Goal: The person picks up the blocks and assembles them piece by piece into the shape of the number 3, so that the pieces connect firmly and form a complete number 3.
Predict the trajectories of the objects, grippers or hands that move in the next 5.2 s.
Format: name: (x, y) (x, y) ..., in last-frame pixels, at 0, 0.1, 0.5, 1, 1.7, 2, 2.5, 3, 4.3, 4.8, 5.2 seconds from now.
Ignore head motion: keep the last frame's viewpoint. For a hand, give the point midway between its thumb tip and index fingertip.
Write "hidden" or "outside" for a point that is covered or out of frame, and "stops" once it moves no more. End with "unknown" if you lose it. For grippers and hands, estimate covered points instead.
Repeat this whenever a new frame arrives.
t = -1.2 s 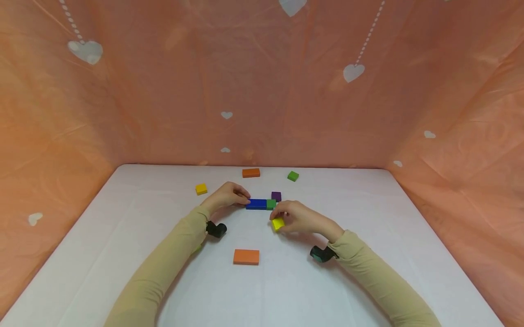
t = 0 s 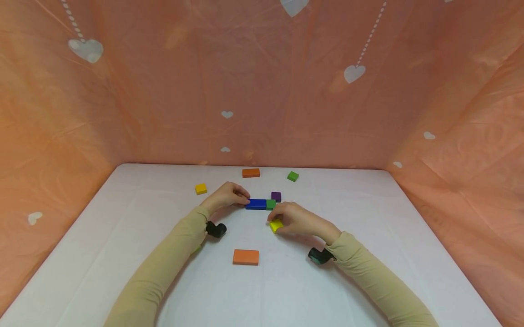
right hand: (268, 227) (268, 227) (269, 226) (270, 225) (269, 223) (269, 221) (259, 225) (248, 236) (236, 256) stops

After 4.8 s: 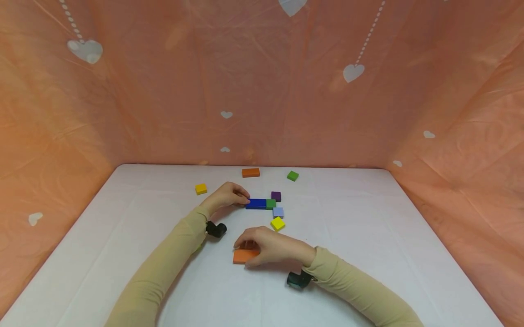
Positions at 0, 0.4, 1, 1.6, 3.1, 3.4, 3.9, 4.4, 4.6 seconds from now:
orange rectangular block: (246, 256) (246, 256) (250, 248) (256, 238) (259, 231) stops
right hand: (236, 258) (236, 258) (242, 249) (247, 239) (250, 231) stops

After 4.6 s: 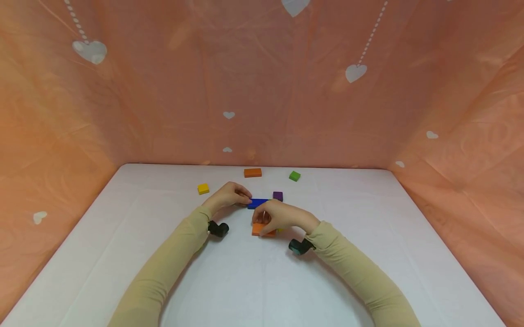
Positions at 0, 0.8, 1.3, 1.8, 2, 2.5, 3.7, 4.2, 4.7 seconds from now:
left hand: (248, 200) (248, 200) (248, 200) (248, 200) (248, 199) (242, 196) (192, 222) (190, 236) (190, 244)

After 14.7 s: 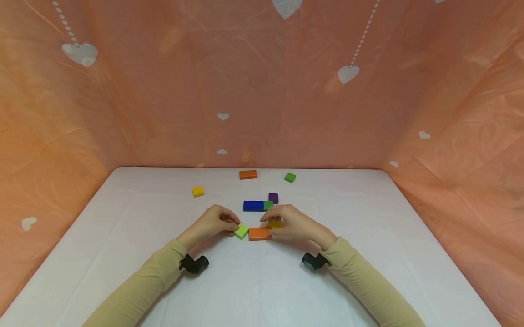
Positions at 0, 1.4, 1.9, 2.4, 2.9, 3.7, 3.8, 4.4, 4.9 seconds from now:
green square block: (290, 177) (290, 177) (288, 176) (287, 177) (276, 180) (268, 184) stops
right hand: (261, 228) (291, 173) (286, 177) (285, 176) (274, 179) (265, 184) stops

